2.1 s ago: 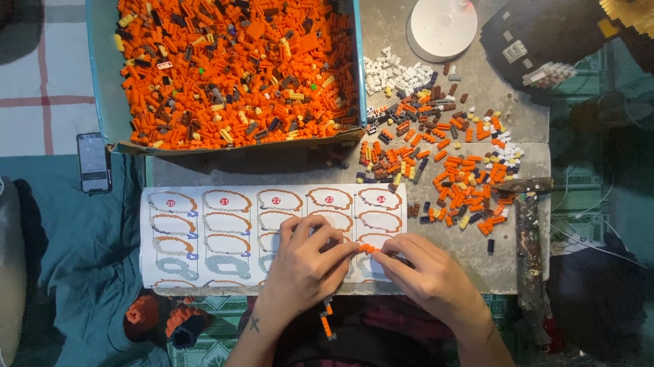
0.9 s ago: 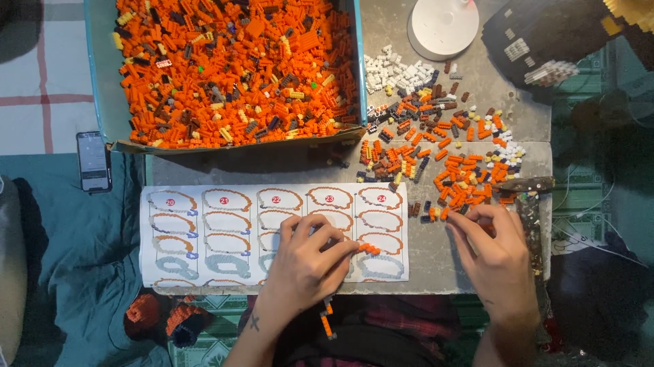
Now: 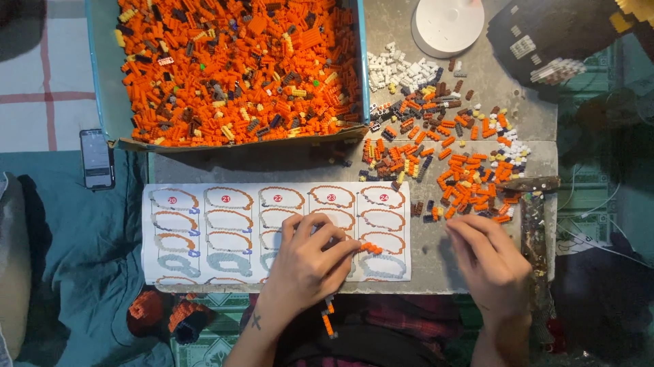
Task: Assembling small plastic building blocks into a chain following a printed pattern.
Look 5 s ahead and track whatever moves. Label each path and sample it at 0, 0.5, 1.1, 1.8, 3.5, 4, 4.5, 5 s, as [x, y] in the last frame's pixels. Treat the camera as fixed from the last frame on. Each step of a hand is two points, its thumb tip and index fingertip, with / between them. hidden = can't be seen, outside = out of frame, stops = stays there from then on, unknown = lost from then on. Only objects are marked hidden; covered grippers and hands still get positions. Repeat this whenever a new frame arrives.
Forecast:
small orange block: [426, 228] [392, 248] [383, 252] [382, 248] hidden hidden hidden hidden
right hand: [449, 231]/[452, 222] [399, 260]/[396, 251] [387, 264]/[383, 255] [392, 265]/[381, 251] [492, 203]/[491, 186] [493, 212]/[490, 193] [480, 212]/[480, 194] [479, 206]/[487, 178]

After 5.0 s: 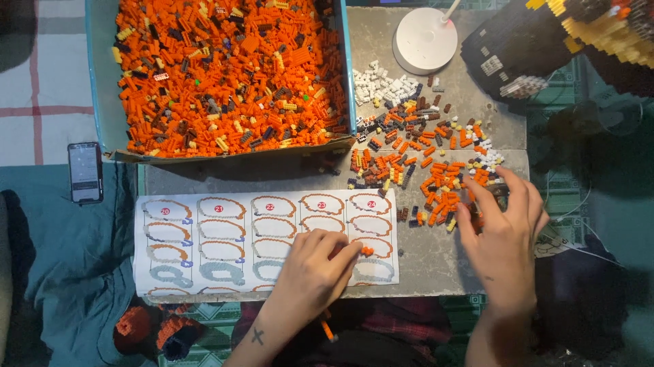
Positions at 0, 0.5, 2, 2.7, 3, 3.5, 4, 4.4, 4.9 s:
left hand: [354, 258]/[356, 247] [348, 258]/[351, 240] [349, 252]/[354, 239] [345, 250]/[348, 237] [339, 247]/[342, 233] [335, 245]/[337, 231] [288, 203]/[295, 191] [297, 115]/[299, 83] [283, 98]/[288, 56]
right hand: [461, 211]/[467, 184] [460, 207]/[463, 199] [420, 231]/[434, 193] [419, 248]/[421, 231] [481, 243]/[488, 224] [462, 239]/[464, 219] [440, 234]/[444, 211] [434, 232]/[441, 210] [434, 232]/[439, 209]

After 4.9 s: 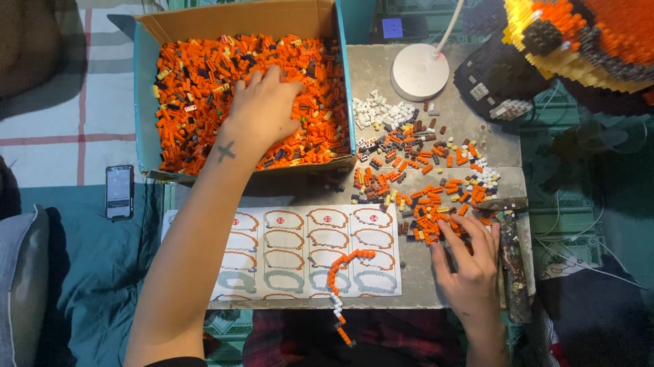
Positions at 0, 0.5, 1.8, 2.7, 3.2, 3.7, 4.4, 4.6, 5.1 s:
handful of mostly orange blocks: hidden [312, 96] [303, 113] [304, 111] [303, 111] [295, 105] [438, 186] [436, 184] [429, 185]
left hand: [296, 124]/[300, 89] [331, 111]/[327, 85] [307, 88]/[324, 94] [306, 103]/[324, 99] [310, 101]/[318, 77] [318, 75]/[296, 102] [446, 184]/[452, 182] [448, 185]/[455, 185] [430, 169]/[444, 160]

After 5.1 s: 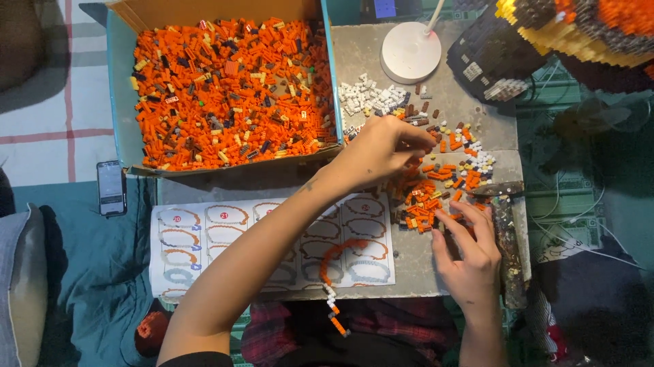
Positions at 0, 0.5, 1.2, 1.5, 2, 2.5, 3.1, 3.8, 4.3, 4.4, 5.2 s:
orange and white block chain: [324, 269] [324, 269] [329, 273] [330, 276] [323, 283] [332, 288] stops
left hand: [423, 156]/[437, 146] [401, 158]/[416, 153] [349, 253]/[355, 234] [354, 260]/[356, 245] [343, 264]/[345, 253] [350, 267]/[348, 258] stops
right hand: [437, 231]/[438, 214] [438, 228]/[439, 213] [413, 172]/[417, 164] [413, 171]/[419, 164] [409, 257]/[408, 242] [411, 265]/[410, 255] [397, 269]/[401, 263] [371, 267]/[373, 263] [363, 265]/[368, 263] stops

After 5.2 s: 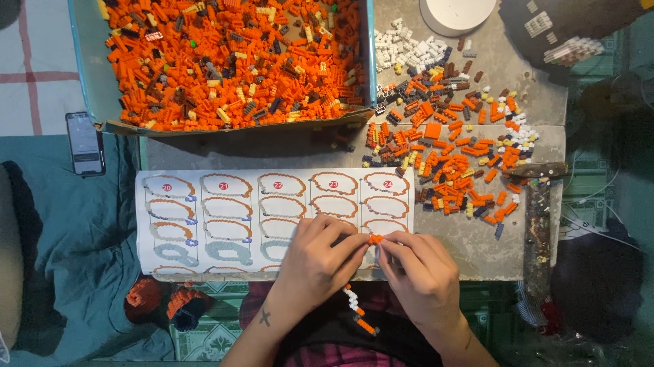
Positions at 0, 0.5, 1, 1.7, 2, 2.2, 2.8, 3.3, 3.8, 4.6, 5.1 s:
tiny orange block: hidden hidden [446, 196] [389, 237] [387, 238] [387, 238] [386, 238] [385, 238] [386, 238] [390, 239] hidden
left hand: [366, 245]/[364, 239] [365, 247]/[364, 241] [366, 245]/[365, 240] [365, 245]/[366, 239] [366, 245]/[366, 238] [366, 244]/[365, 237] [365, 243]/[364, 232] [365, 244]/[364, 234] [365, 243]/[363, 236] [365, 243]/[364, 234] [354, 268]/[348, 240]
right hand: [381, 245]/[384, 244] [446, 213]/[453, 202] [450, 207]/[455, 196] [392, 244]/[395, 237] [391, 244]/[392, 238] [389, 245]/[390, 239] [386, 244]/[389, 240] [386, 244]/[388, 241] [387, 243]/[387, 243] [386, 247]/[394, 233] [390, 243]/[393, 238]

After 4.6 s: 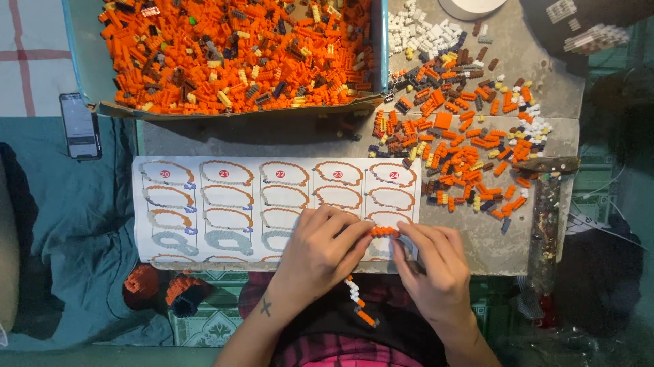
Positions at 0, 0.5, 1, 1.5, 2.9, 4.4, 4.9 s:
short orange brick: hidden hidden hidden hidden hidden [458, 183] [442, 202]
left hand: [370, 237]/[369, 227] [358, 261]/[352, 233] [356, 248]/[361, 231] [358, 242]/[366, 225] [357, 242]/[366, 223] [370, 238]/[384, 225] [370, 239]/[383, 227]
right hand: [391, 240]/[399, 227] [395, 237]/[398, 232] [400, 242]/[403, 235] [382, 250]/[382, 239] [393, 249]/[388, 235] [458, 193]/[467, 182] [443, 209]/[446, 204]

